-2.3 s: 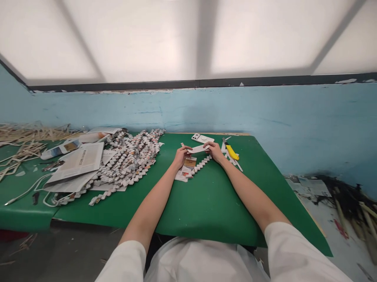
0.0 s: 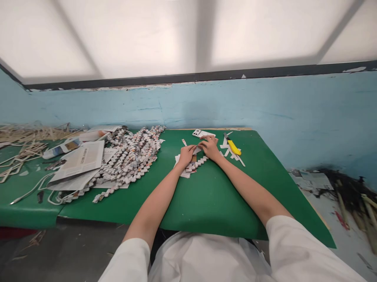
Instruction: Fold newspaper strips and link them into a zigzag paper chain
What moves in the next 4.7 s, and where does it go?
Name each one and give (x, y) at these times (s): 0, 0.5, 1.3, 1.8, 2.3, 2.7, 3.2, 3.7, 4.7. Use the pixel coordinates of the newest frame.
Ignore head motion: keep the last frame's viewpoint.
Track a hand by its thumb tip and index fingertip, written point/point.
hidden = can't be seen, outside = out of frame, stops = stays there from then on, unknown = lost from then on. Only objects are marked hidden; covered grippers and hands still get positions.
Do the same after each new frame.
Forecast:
left hand: (196, 146)/(199, 147) (193, 143)/(195, 145) (195, 144)/(191, 141) (196, 144)/(194, 142) (192, 143)/(196, 145) (200, 147)/(200, 149) (199, 147)/(198, 147) (200, 147)/(199, 150) (199, 148)/(197, 152)
right hand: (200, 144)/(199, 146) (207, 137)/(205, 139) (206, 138)/(206, 142) (208, 140)/(205, 139) (209, 141)/(206, 141) (206, 138)/(204, 136) (199, 142)/(199, 147) (201, 140)/(204, 148) (199, 142)/(201, 149)

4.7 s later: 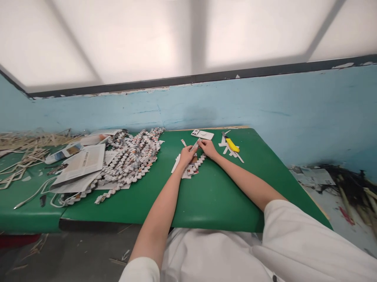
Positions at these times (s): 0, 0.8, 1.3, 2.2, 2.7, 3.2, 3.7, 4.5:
folded newspaper strip: (195, 147) (199, 147) (203, 145) (202, 146) (197, 143) (200, 144) stops
left hand: (198, 147)/(196, 151) (201, 148)/(200, 153) (200, 147)/(201, 152) (199, 148)/(199, 154) (193, 144)/(193, 145) (194, 146)/(194, 143) (195, 144)/(197, 147) (200, 148)/(200, 151)
right hand: (197, 141)/(200, 148) (203, 142)/(205, 150) (210, 138)/(210, 147) (210, 137)/(208, 144) (204, 141)/(203, 143) (206, 144)/(204, 141) (208, 143)/(205, 145) (202, 141)/(200, 145)

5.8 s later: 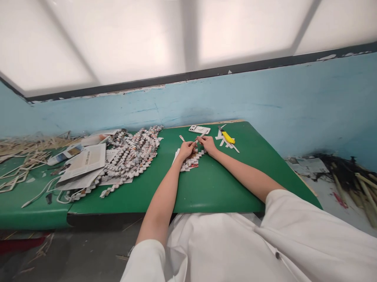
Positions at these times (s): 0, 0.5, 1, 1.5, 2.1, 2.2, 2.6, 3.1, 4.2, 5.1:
right hand: (198, 136)/(198, 142) (213, 128)/(206, 135) (198, 137)/(194, 137) (199, 142)/(191, 138) (197, 139)/(193, 136) (197, 139)/(193, 139) (198, 136)/(197, 144) (197, 137)/(199, 144) stops

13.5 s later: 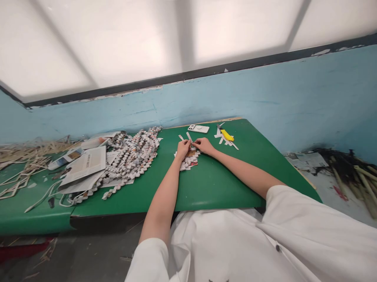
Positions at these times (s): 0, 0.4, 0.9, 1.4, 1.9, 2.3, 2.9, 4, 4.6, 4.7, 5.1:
right hand: (191, 143)/(194, 147) (192, 143)/(194, 147) (191, 143)/(196, 145) (191, 143)/(194, 149) (194, 138)/(195, 143) (196, 138)/(194, 137) (194, 139)/(191, 140) stops

